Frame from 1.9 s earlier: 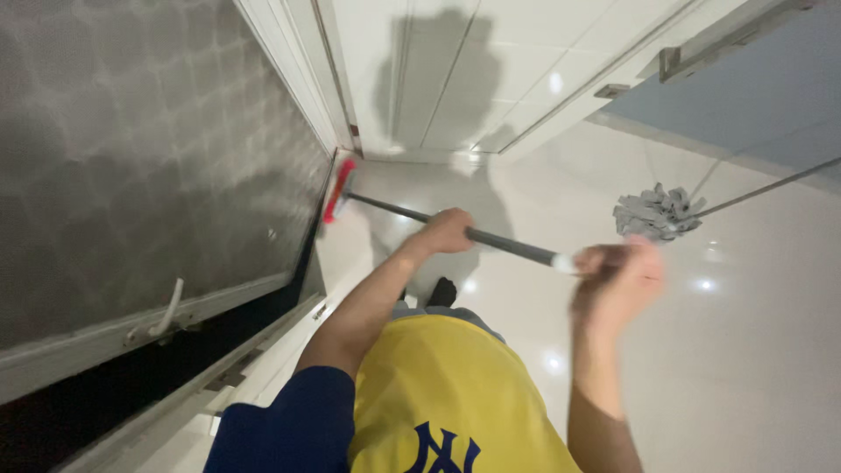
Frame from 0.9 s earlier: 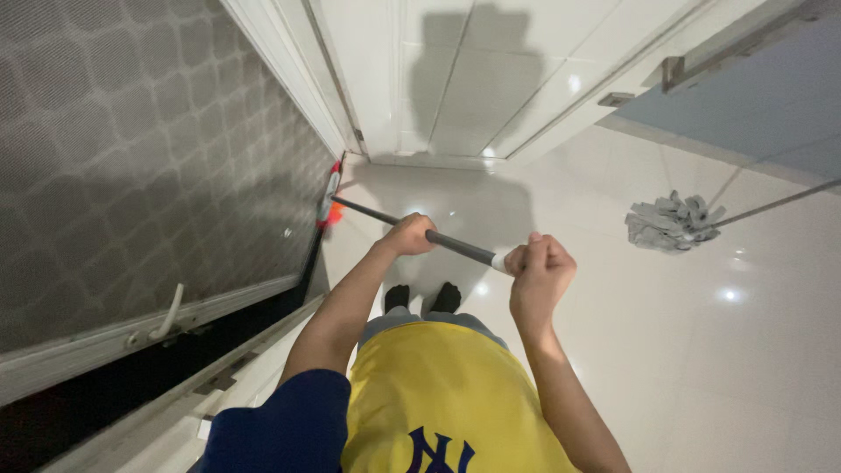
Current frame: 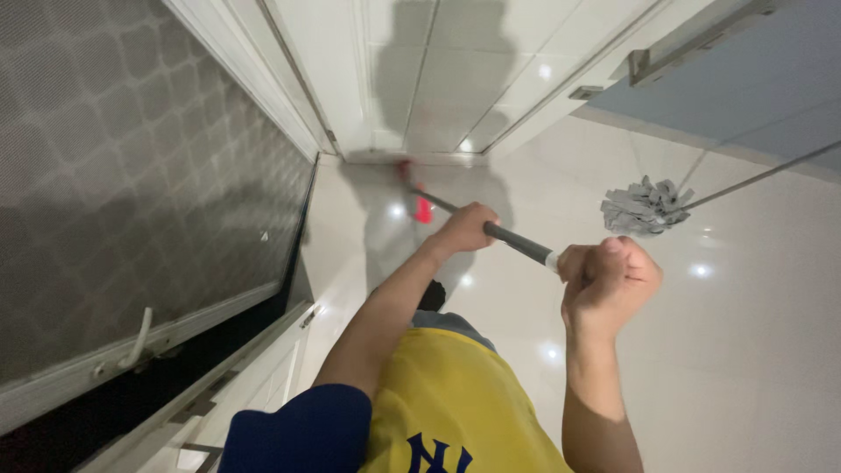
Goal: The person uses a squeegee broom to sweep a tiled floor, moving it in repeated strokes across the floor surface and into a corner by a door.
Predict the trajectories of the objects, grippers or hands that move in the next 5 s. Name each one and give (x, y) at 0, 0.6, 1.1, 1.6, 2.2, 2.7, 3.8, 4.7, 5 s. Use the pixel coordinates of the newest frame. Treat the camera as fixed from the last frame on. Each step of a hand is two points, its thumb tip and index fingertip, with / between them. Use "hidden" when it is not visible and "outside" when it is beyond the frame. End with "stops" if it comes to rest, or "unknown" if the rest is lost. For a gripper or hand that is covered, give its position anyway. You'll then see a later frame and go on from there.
red squeegee broom with gray handle: (444, 206) (394, 228) (402, 267) (390, 304) outside outside (453, 472) outside outside
left hand: (488, 233)/(486, 233) (456, 228)/(454, 232) (455, 233)/(446, 223) (410, 324)/(383, 308) outside outside outside outside outside
right hand: (607, 235)/(597, 273) (580, 232)/(578, 262) (458, 219)/(470, 230) (385, 283)/(401, 280) outside outside outside/(487, 468) outside outside

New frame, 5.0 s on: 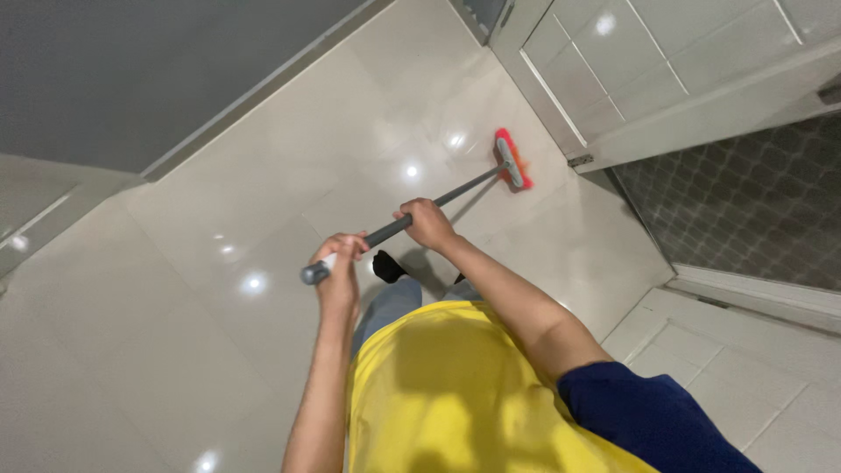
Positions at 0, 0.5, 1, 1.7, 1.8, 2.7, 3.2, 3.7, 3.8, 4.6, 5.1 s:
red squeegee broom with gray handle: (447, 198) (299, 223) (311, 187) (334, 140) (299, 141) (390, 70) outside outside outside outside outside
left hand: (352, 240)/(355, 257) (223, 266)/(225, 287) (230, 219)/(240, 249) (162, 160)/(201, 193) (142, 156)/(184, 190) (250, 82)/(281, 114) outside/(173, 10) outside outside outside outside
right hand: (400, 220)/(402, 221) (261, 256)/(288, 253) (281, 215)/(299, 221) (291, 177)/(293, 177) (262, 182)/(274, 185) (344, 111)/(353, 118) (214, 70)/(247, 86) (202, 34)/(220, 30) (209, 5)/(218, 6) outside outside

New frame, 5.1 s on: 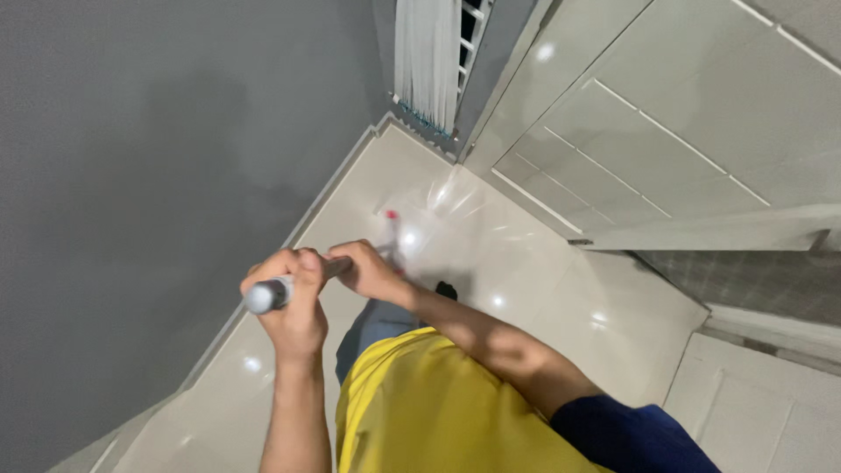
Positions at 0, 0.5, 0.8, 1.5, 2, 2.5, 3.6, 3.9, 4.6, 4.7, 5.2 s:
red squeegee broom with gray handle: (378, 251) (339, 186) (355, 143) (466, 144) (561, 238) (490, 203) (639, 334) (645, 360) (540, 397) (558, 398) (616, 423)
left hand: (311, 255)/(311, 288) (349, 140)/(326, 172) (371, 94)/(341, 123) (485, 148)/(447, 158) (520, 189)/(490, 203) (537, 189)/(490, 199) (583, 295)/(564, 307) (596, 376)/(564, 375) outside (525, 465)/(510, 470) outside
right hand: (334, 266)/(335, 266) (309, 185)/(312, 182) (332, 146)/(335, 142) (424, 166)/(429, 165) (512, 212)/(512, 226) (437, 188)/(437, 186) (572, 296)/(570, 302) (556, 322)/(559, 333) (474, 384)/(467, 381) (491, 377)/(490, 378) (538, 393)/(549, 398)

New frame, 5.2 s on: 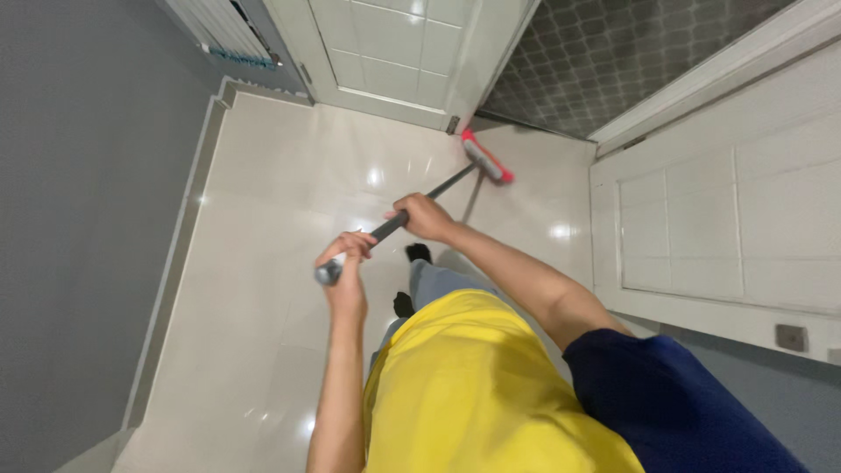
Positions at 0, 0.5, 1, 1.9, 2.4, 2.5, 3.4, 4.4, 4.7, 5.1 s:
red squeegee broom with gray handle: (436, 192) (385, 269) (531, 191) (624, 199) (644, 177) (647, 166) (563, 216) (569, 260) (568, 418) outside
left hand: (358, 240)/(366, 259) (383, 262)/(371, 290) (566, 224)/(541, 247) (643, 224)/(614, 254) (650, 238)/(633, 253) (646, 234)/(629, 249) (628, 245)/(592, 275) (605, 320)/(599, 343) outside outside
right hand: (389, 219)/(403, 221) (364, 291)/(366, 291) (481, 236)/(491, 237) (535, 244)/(553, 250) (582, 217)/(592, 221) (582, 203)/(593, 209) (500, 265)/(510, 265) (522, 301)/(537, 294) (539, 443)/(544, 413) outside/(528, 472)

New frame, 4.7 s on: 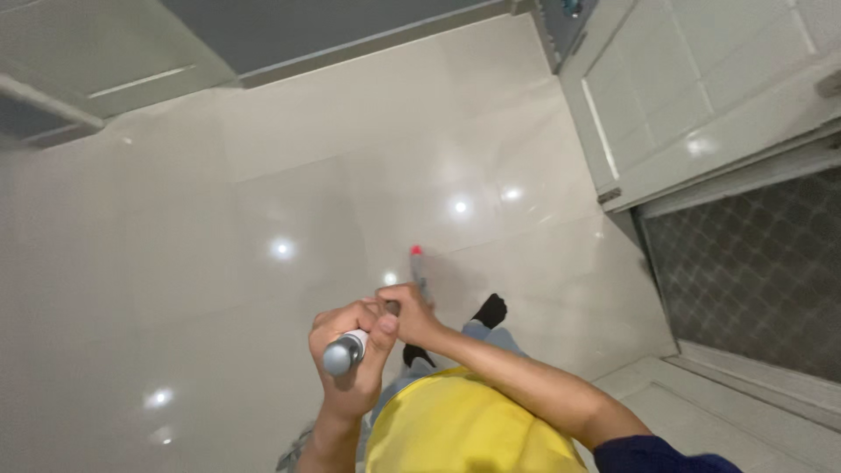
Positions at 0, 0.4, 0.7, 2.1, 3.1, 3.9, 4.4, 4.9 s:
red squeegee broom with gray handle: (406, 297) (315, 330) (395, 319) (404, 287) (319, 281) (424, 239) (289, 238) (394, 215)
left hand: (395, 315)/(376, 343) (356, 360)/(335, 381) (338, 375)/(329, 391) (313, 310)/(320, 327) (400, 249)/(378, 275) (306, 228)/(327, 252) (335, 202)/(319, 227) (301, 194)/(312, 218)
right hand: (368, 315)/(395, 313) (321, 339)/(335, 341) (374, 331)/(386, 332) (376, 296)/(372, 295) (328, 269)/(349, 273) (378, 234)/(392, 241) (313, 220)/(319, 233) (367, 223)/(370, 227)

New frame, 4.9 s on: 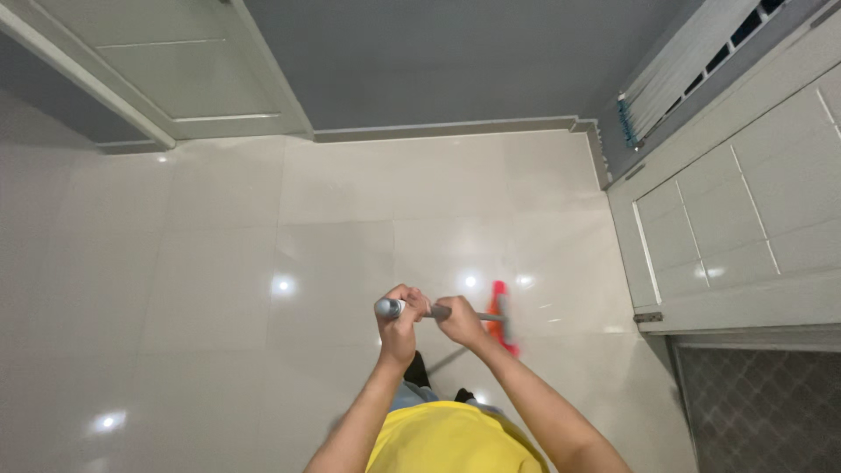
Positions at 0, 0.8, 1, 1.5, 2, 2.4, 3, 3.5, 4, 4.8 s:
red squeegee broom with gray handle: (481, 317) (372, 285) (346, 278) (471, 254) (453, 232) (376, 236) (541, 256) (458, 178) (413, 160) (384, 118)
left hand: (416, 288)/(418, 311) (385, 271)/(376, 286) (427, 260)/(397, 276) (398, 248)/(396, 267) (374, 181)/(377, 209) (455, 194)/(431, 214) (438, 226)/(443, 237) (406, 120)/(402, 143) (420, 129)/(406, 146) (328, 64)/(326, 88)
right hand: (438, 310)/(440, 315) (352, 287)/(358, 285) (353, 279)/(373, 284) (431, 271)/(430, 270) (405, 242)/(410, 246) (367, 245)/(384, 249) (489, 262)/(491, 263) (408, 199)/(408, 198) (396, 194)/(401, 195) (345, 148)/(358, 157)

